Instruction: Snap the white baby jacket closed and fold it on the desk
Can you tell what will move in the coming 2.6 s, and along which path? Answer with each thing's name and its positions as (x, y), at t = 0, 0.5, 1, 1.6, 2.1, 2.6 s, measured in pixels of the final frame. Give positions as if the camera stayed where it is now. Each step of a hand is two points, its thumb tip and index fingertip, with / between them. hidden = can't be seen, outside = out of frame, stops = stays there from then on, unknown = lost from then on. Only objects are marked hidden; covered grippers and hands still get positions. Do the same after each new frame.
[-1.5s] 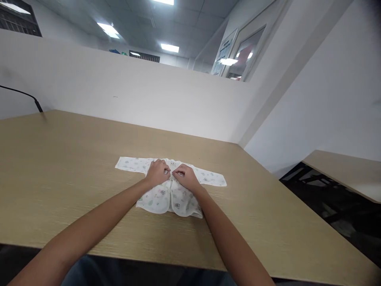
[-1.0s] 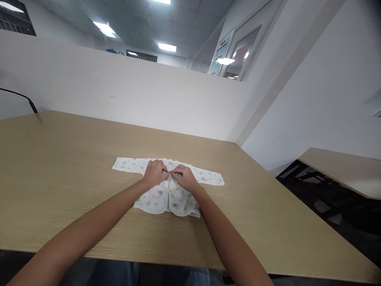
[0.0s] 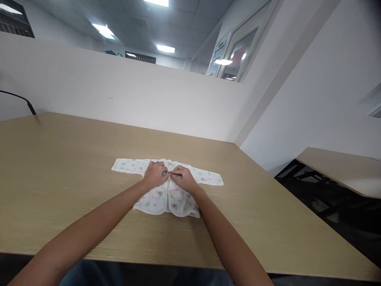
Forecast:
left hand: (167, 173)/(167, 175) (167, 173)/(166, 175) (166, 173)/(168, 171) (166, 170)/(169, 168) unknown

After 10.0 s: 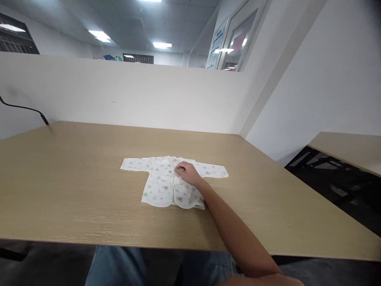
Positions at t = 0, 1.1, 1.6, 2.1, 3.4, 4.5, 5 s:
right hand: (177, 170)/(176, 172) (177, 170)/(176, 172) (177, 170)/(176, 172) (177, 169)/(176, 172) (177, 177)/(177, 178) stops

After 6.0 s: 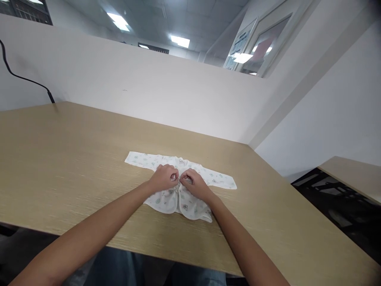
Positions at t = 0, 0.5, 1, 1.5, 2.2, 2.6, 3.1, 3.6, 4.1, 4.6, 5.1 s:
left hand: (176, 179)/(176, 180) (176, 179)/(176, 180) (176, 179)/(177, 175) (177, 178)/(178, 175) (174, 190)/(176, 189) stops
right hand: (182, 179)/(182, 180) (182, 179)/(182, 180) (183, 176)/(182, 179) (185, 177)/(180, 178) (179, 199)/(189, 197) (184, 201)/(192, 201) (191, 212)/(199, 209) (185, 200)/(195, 205) (183, 194)/(182, 194) (183, 191)/(185, 195) (182, 191)/(181, 193)

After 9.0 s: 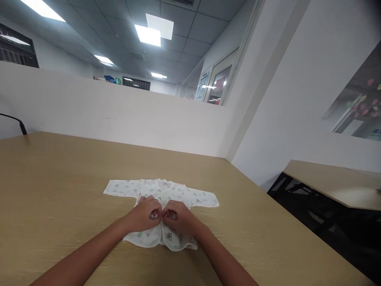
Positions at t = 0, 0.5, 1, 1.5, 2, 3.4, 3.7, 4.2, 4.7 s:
left hand: (157, 217)/(158, 218) (158, 191)/(159, 198) (151, 183)/(163, 192) (142, 180)/(143, 186) (131, 182)/(134, 180) (133, 185)/(135, 182) stops
right hand: (166, 219)/(163, 218) (187, 185)/(184, 185) (170, 202)/(169, 194) (187, 189)/(187, 189) (209, 188)/(209, 188) (189, 191)/(190, 196) (190, 190)/(191, 193) (192, 190)/(192, 194) (194, 193)/(192, 193)

